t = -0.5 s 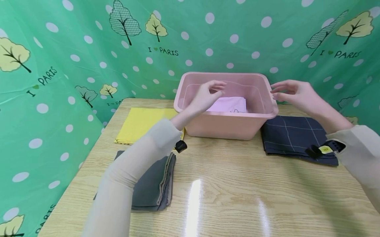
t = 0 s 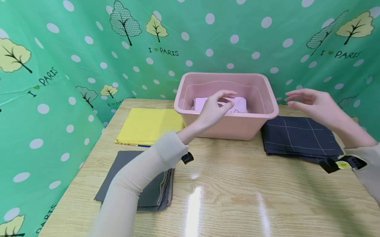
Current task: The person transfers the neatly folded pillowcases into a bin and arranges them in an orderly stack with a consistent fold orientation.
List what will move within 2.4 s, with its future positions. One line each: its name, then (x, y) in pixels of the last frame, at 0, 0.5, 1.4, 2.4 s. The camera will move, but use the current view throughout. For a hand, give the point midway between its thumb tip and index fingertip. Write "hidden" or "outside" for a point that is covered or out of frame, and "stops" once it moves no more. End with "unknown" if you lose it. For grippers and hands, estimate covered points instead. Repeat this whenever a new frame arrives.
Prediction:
left hand: (234, 98) (245, 113) (259, 137) (263, 146)
right hand: (287, 98) (301, 107) (317, 119) (323, 129)

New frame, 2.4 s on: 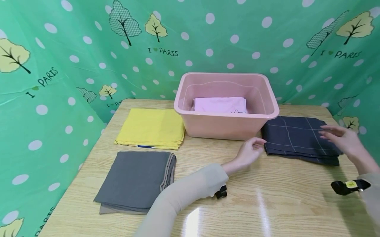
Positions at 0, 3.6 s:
navy checked folded pillowcase: (299, 138) (298, 149)
left hand: (263, 146) (271, 147)

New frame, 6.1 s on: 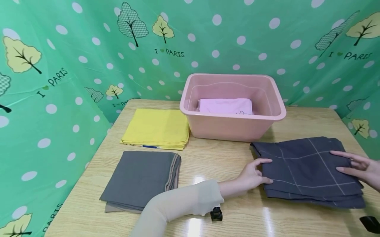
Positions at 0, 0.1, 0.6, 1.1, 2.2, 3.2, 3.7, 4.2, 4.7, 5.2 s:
navy checked folded pillowcase: (308, 170) (306, 169) (295, 167) (282, 164) (255, 162) (243, 162) (240, 157) (239, 143) (239, 128) (239, 117)
left hand: (274, 172) (272, 172) (260, 171) (248, 166) (218, 159) (200, 159) (195, 154) (194, 139) (197, 123) (198, 111)
right hand: (334, 157) (332, 158) (323, 157) (312, 156) (287, 154) (279, 156) (280, 153) (280, 138) (277, 122) (273, 108)

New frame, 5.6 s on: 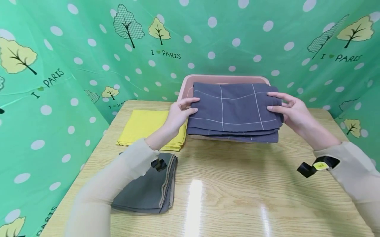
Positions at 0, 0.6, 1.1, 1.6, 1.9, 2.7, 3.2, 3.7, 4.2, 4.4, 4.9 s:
navy checked folded pillowcase: (235, 110) (235, 100) (233, 93) (232, 91) (231, 91) (229, 95) (226, 107) stops
left hand: (196, 103) (198, 91) (197, 84) (198, 82) (198, 83) (199, 87) (195, 88) (195, 92) (190, 98) (187, 102) (177, 114)
right hand: (266, 100) (265, 89) (261, 81) (259, 80) (257, 80) (253, 83) (256, 87) (249, 92) (241, 99) (237, 104) (223, 120)

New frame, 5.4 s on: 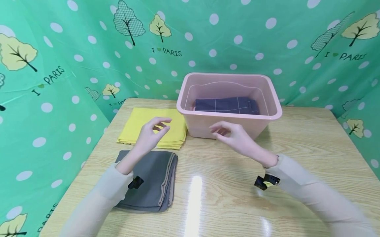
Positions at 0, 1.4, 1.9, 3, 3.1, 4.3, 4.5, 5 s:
left hand: (167, 123) (131, 144) (119, 153) (113, 161) (113, 162) (114, 167) (115, 168) (116, 171)
right hand: (210, 133) (185, 154) (180, 160) (173, 164) (172, 164) (166, 170) (164, 171) (162, 174)

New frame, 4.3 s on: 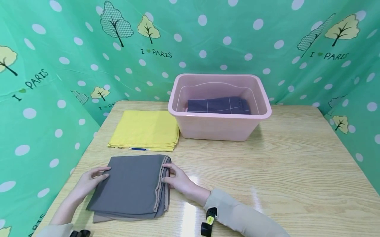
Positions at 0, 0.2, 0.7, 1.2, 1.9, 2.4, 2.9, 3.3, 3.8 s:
gray folded pillowcase with beige trim: (131, 186) (131, 185) (131, 186) (131, 186) (135, 185) (141, 181) (147, 179) (156, 176) (167, 175)
left hand: (105, 172) (106, 173) (107, 176) (106, 175) (108, 174) (113, 170) (118, 169) (127, 166) (138, 164)
right hand: (158, 173) (156, 174) (155, 177) (156, 178) (159, 174) (166, 170) (173, 166) (181, 165) (192, 162)

